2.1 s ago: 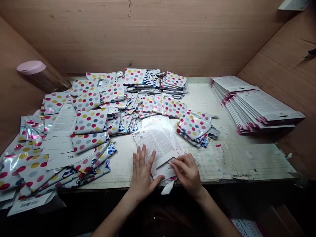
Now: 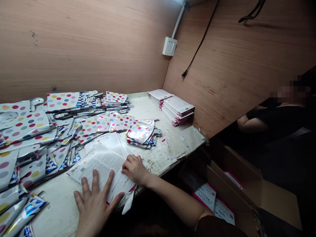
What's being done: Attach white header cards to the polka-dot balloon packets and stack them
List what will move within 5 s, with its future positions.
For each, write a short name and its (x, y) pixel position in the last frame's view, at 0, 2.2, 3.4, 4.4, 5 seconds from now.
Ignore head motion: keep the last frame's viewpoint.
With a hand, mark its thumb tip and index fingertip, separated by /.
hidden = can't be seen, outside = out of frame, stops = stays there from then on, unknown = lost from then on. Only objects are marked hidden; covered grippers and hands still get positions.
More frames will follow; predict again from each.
white printed card sleeve: (103, 175) hidden (177, 106) stops
white printed card sleeve: hidden (102, 160) (95, 172) (49, 201) (68, 188)
polka-dot balloon packet: (141, 130) (141, 130) (141, 130) (138, 134) (139, 141)
left hand: (117, 189)/(111, 173) (97, 177)/(82, 178) (103, 199)/(90, 197) (28, 232)/(75, 176) (12, 210)/(66, 163)

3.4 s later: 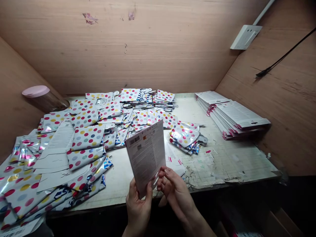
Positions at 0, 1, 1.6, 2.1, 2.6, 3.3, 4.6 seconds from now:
white printed card sleeve: (147, 157) (122, 165) (131, 162) (137, 163) (150, 172) (151, 162) (152, 162)
polka-dot balloon packet: (185, 134) (182, 135) (184, 142) hidden hidden hidden hidden
left hand: (149, 182)/(140, 175) (114, 181)/(134, 154) (108, 162)/(130, 141) (127, 170)/(144, 146) (142, 168)/(158, 156) (159, 194)/(156, 166) (157, 193)/(157, 170)
right hand: (166, 171)/(163, 171) (179, 148)/(181, 134) (192, 156)/(185, 144) (165, 184)/(156, 170) unknown

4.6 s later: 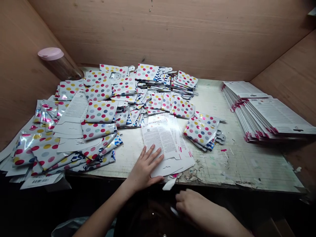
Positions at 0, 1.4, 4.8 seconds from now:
white printed card sleeve: (161, 148) (242, 92) (216, 100)
white printed card sleeve: hidden (158, 136) (148, 128)
left hand: (163, 178)/(165, 157) (155, 144)/(142, 136) (150, 145)/(138, 137)
right hand: (173, 196)/(175, 202) (256, 106)/(249, 98) (200, 129)/(191, 133)

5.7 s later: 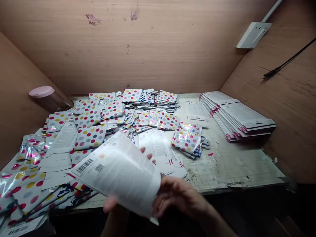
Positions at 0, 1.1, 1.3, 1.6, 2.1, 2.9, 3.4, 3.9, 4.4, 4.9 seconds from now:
white printed card sleeve: (121, 176) (123, 154) (132, 155) (139, 159) (147, 157) (146, 160) (146, 160) (144, 157) (147, 154) (193, 109)
polka-dot balloon packet: (187, 139) (157, 170) (160, 169) (162, 194) hidden hidden hidden hidden hidden hidden
left hand: (106, 206)/(138, 152) (110, 163)/(135, 143) (121, 162)/(140, 144) (124, 168)/(153, 149) (147, 166)/(137, 154) (157, 192)/(155, 173) (157, 192)/(153, 172) (152, 188)/(154, 183) (146, 175)/(141, 184) (154, 169)/(152, 160)
right hand: (170, 177)/(157, 177) (172, 179)/(158, 166) (167, 180)/(157, 167) (166, 190)/(154, 174) (168, 170)/(162, 168) (163, 166)/(163, 170) (164, 166)/(163, 169) (170, 192)/(164, 188) (157, 182)/(154, 171) (202, 115)/(198, 111)

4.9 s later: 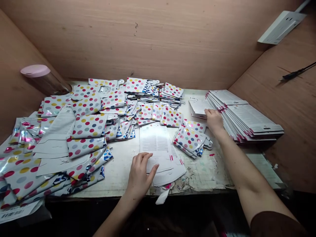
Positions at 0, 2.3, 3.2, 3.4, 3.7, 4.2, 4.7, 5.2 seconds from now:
white printed card sleeve: (154, 147) (133, 164) (140, 167) (145, 162) (150, 157) (150, 157) (150, 163) (150, 157)
polka-dot balloon packet: (190, 138) (167, 209) hidden hidden hidden hidden hidden hidden
left hand: (155, 165)/(153, 156) (117, 193)/(153, 152) (132, 177)/(157, 151) (145, 163)/(155, 154) (150, 169)/(147, 156) (150, 190)/(154, 170) (147, 200)/(155, 187) (146, 185)/(148, 185)
right hand: (208, 115)/(205, 110) (174, 182)/(164, 184) unknown

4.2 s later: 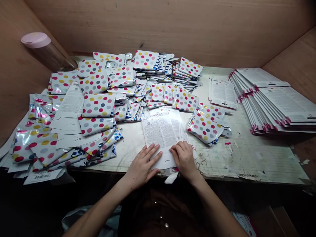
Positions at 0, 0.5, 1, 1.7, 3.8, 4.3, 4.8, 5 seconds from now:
white printed card sleeve: (160, 140) (162, 146) (162, 140) (158, 141) (241, 88) stops
white printed card sleeve: hidden hidden hidden hidden (146, 164) (139, 167) (141, 146) (144, 144)
left hand: (159, 170)/(163, 152) (156, 178)/(164, 168) (155, 165)/(157, 166) (154, 162)/(151, 155) (168, 193)/(162, 164) (145, 186)/(149, 136) (128, 150)/(146, 126) (127, 142)/(150, 125)
right hand: (173, 147)/(172, 150) (178, 187)/(176, 185) (167, 160)/(167, 160) (171, 158)/(171, 157) (175, 175)/(168, 175) (191, 165)/(177, 174) (205, 133)/(199, 122) (217, 146)/(213, 132)

